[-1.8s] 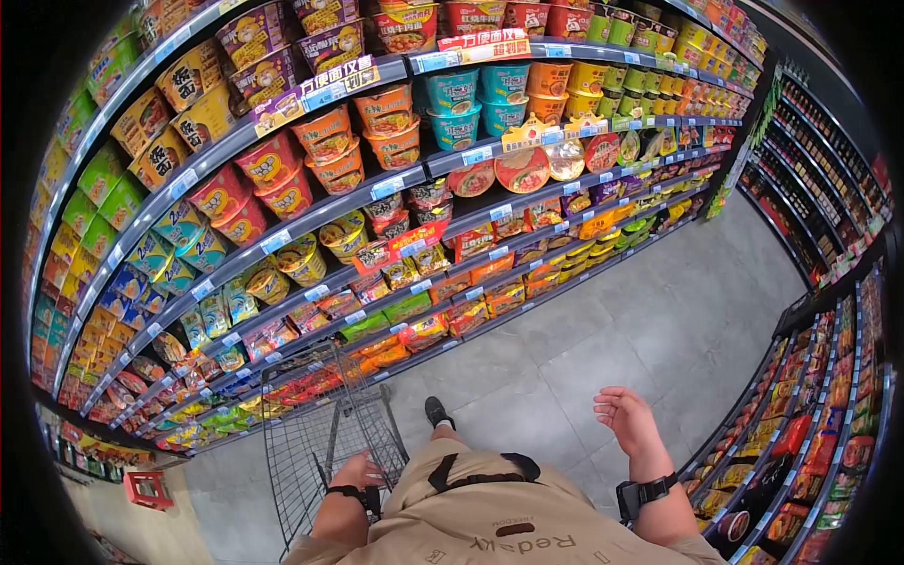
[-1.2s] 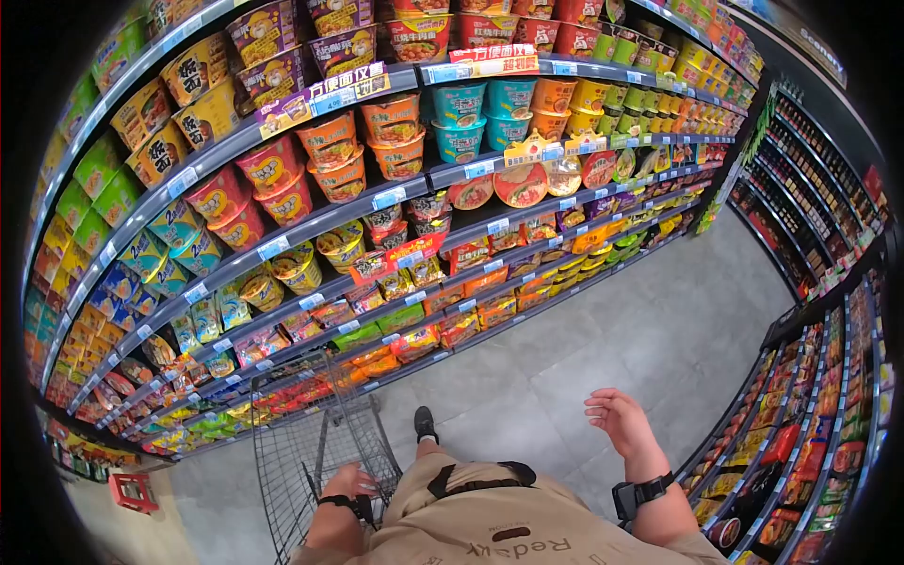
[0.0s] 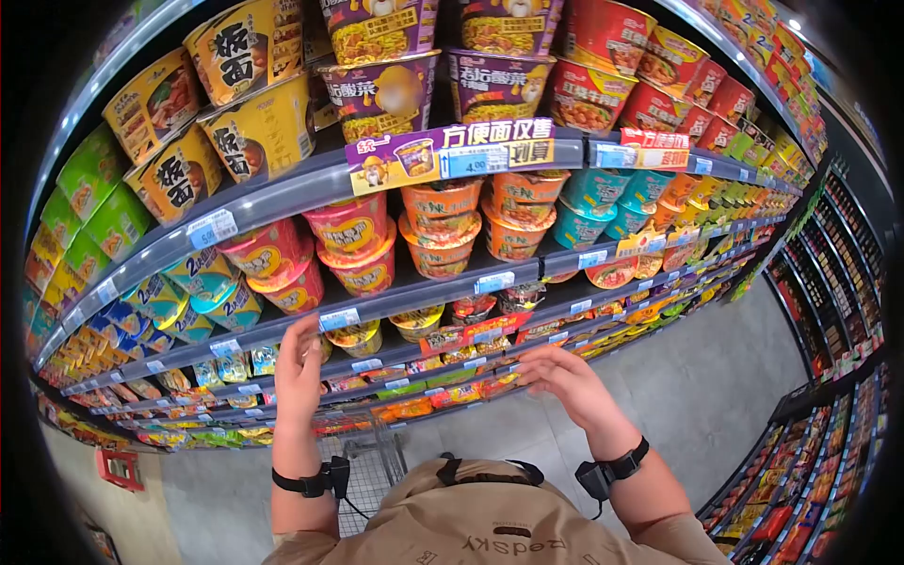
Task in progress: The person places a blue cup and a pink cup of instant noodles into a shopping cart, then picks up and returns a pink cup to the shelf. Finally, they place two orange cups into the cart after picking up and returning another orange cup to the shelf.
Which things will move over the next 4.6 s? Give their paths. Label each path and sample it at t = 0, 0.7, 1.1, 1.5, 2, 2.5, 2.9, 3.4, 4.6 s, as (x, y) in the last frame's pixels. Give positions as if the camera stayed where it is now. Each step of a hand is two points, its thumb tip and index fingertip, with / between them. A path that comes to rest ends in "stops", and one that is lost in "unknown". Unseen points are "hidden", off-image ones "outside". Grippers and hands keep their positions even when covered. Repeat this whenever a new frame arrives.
pink instant noodle cup: (349, 226) (349, 226) (343, 232) (351, 232) (382, 289) (421, 405) (401, 508) outside outside
left hand: (316, 342)/(316, 322) (330, 270)/(305, 230) (334, 275)/(306, 229) (345, 289)/(309, 239) (400, 368)/(336, 336) (462, 475)/(403, 456) (450, 560)/(391, 554) outside outside
right hand: (541, 368)/(525, 359) (398, 290)/(374, 250) (388, 271)/(367, 235) (416, 277)/(383, 243) (487, 310)/(454, 302) (508, 380)/(481, 388) (485, 470)/(457, 478) outside (371, 559)/(364, 553)

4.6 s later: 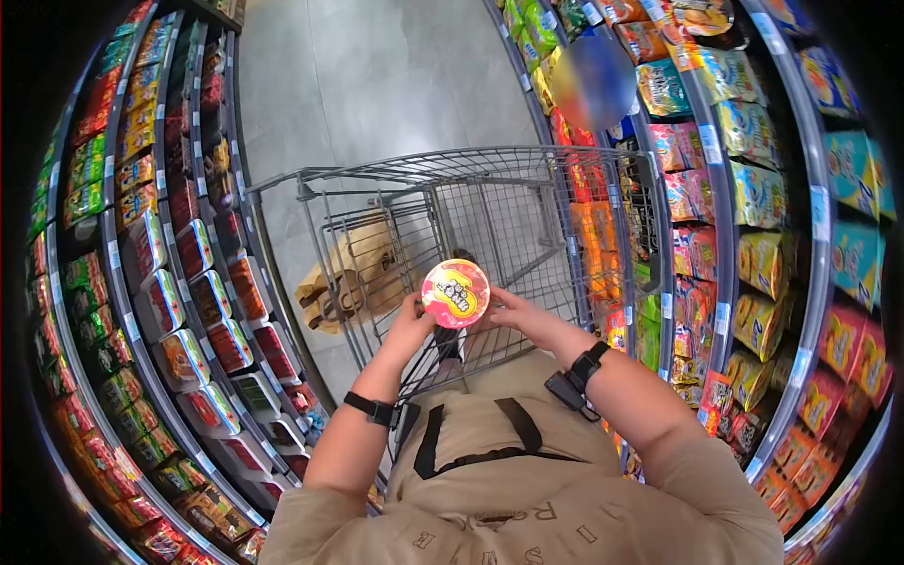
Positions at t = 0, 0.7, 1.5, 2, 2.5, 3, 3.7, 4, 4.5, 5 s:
pink instant noodle cup: (455, 294) (475, 279) (466, 288) (462, 288) stops
left hand: (435, 314)/(425, 295) (467, 287)/(455, 293) (464, 298)/(454, 288) (455, 296)/(441, 287) (410, 335)/(408, 306) (396, 408)/(403, 389) (548, 440)/(554, 427) (628, 472)/(638, 461) (674, 487)/(689, 476) (786, 487)/(802, 476)
right hand: (490, 319)/(479, 287) (487, 276)/(482, 274) (479, 292)/(477, 289) (492, 299)/(495, 287) (530, 305)/(527, 289) (570, 463)/(570, 441) (618, 534)/(625, 519) (634, 549)/(640, 539) (666, 541)/(674, 531) (734, 544)/(753, 534)

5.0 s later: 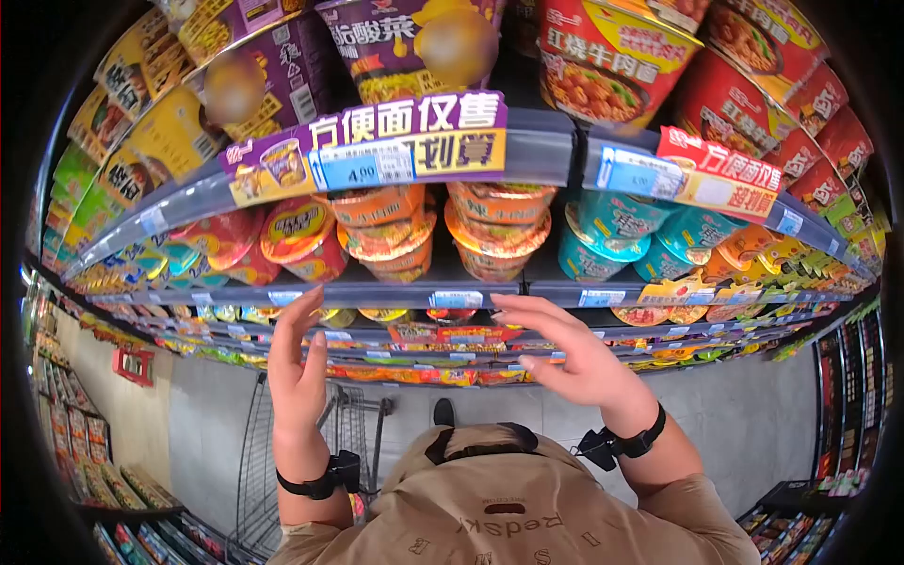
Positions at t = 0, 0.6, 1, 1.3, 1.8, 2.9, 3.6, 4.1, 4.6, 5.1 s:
orange instant noodle cup: (380, 213) (380, 239) (380, 238) (359, 236) (322, 268) (481, 504) outside outside outside (324, 531)
left hand: (321, 335)/(313, 296) (304, 234)/(296, 189) (317, 244)/(317, 198) (298, 271)/(287, 205) (268, 352)/(245, 280) outside/(414, 547) outside outside outside (322, 540)/(322, 539)
right hand: (527, 364)/(500, 320) (426, 296)/(395, 243) (412, 292)/(387, 233) (414, 304)/(374, 256) (417, 349)/(376, 338) (618, 531)/(607, 543) outside outside (248, 551)/outside (306, 520)/(314, 527)

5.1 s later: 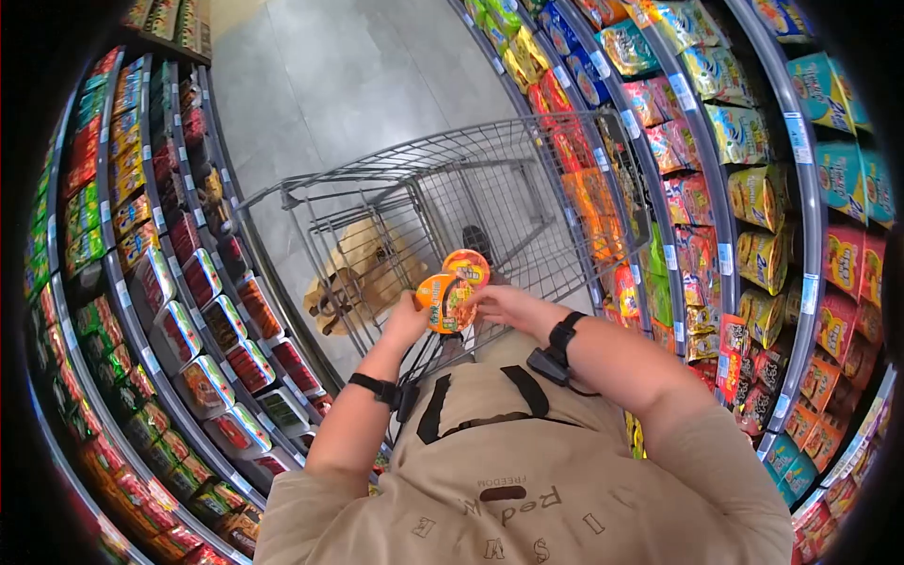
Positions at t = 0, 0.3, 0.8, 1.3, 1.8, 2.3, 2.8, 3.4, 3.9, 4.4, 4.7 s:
orange instant noodle cup: (446, 302) (462, 293) (461, 289) (461, 284) (462, 284) (462, 276) (462, 276) (462, 276) (462, 276) (462, 276) hidden
left hand: (428, 307)/(418, 296) (447, 299)/(432, 288) (449, 293)/(437, 284) (450, 295)/(438, 285) (448, 293)/(437, 287) (419, 299)/(420, 288) (363, 349)/(368, 330) (360, 328)/(369, 316) (406, 323)/(404, 302) (565, 369)/(564, 342) (632, 375)/(637, 349)
right hand: (474, 292)/(463, 301) (475, 283)/(469, 291) (476, 279)/(471, 285) (482, 272)/(473, 274) (488, 269)/(479, 267) (545, 256)/(536, 254) (610, 343)/(600, 336) (617, 401)/(610, 394) (609, 448)/(603, 442) (623, 457)/(618, 449) (641, 467)/(638, 459)

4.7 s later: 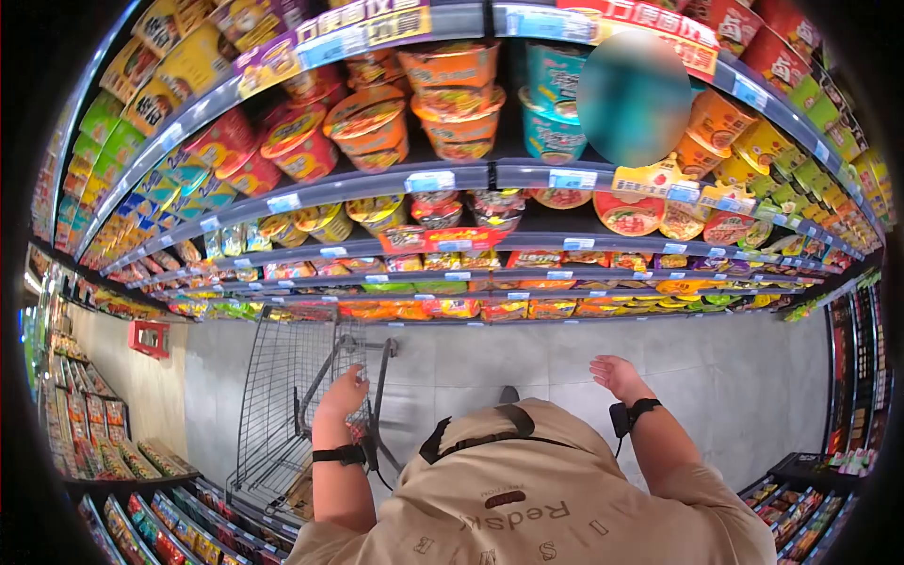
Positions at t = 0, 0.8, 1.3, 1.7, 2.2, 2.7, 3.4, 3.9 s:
orange instant noodle cup: (452, 75) (452, 75) (452, 75) (450, 131) (429, 123) (475, 234) (465, 345) (360, 442)
left hand: (366, 384)/(360, 368) (379, 263)/(377, 233) (382, 114)/(357, 73) (426, 114)/(413, 84) (418, 131)/(399, 90) (461, 279)/(410, 204) (466, 394)/(407, 309) (351, 489)/(285, 433)
right hand: (604, 357)/(594, 358) (589, 245)/(582, 241) (508, 147)/(513, 75) (494, 129)/(499, 73) (508, 157)/(508, 74) (556, 268)/(564, 182) (524, 359)/(510, 300) (405, 456)/(365, 416)

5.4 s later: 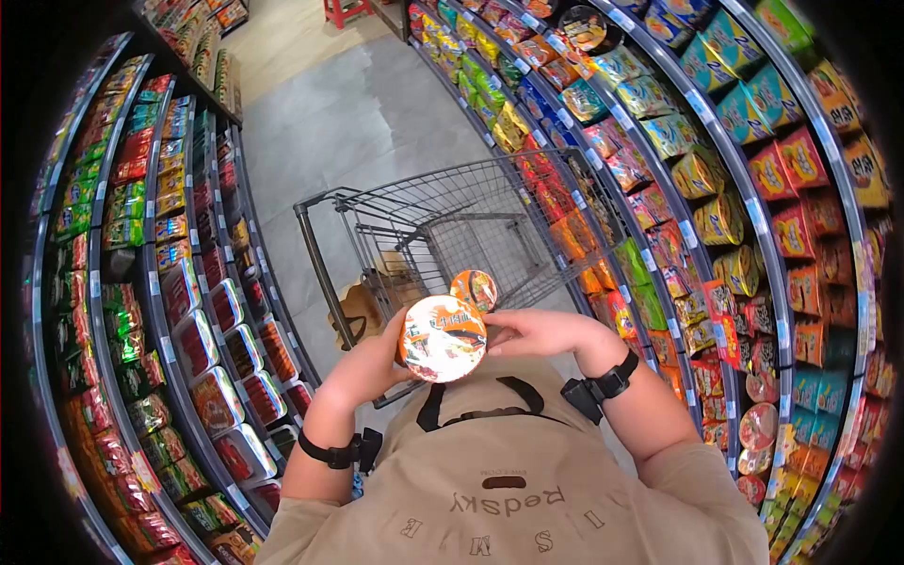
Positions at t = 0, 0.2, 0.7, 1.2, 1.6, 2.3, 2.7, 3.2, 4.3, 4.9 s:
orange instant noodle cup: (442, 339) (444, 323) (466, 325) (469, 322) (467, 319) (465, 308) (466, 294) stops
left hand: (422, 376)/(406, 311) (412, 337)/(406, 287) (450, 314)/(443, 290) (459, 307)/(446, 285) (455, 309)/(439, 291) (446, 304)/(432, 279) (415, 307)/(411, 284) (374, 328)/(374, 309) (500, 304)/(511, 284) (657, 345)/(668, 332)
right hand: (492, 356)/(471, 326) (488, 315)/(471, 298) (492, 291)/(483, 289) (493, 283)/(482, 274) (489, 279)/(479, 271) (503, 268)/(496, 269) (534, 265)/(526, 266) (577, 330)/(568, 323) (645, 416)/(639, 407) (680, 467)/(679, 458)

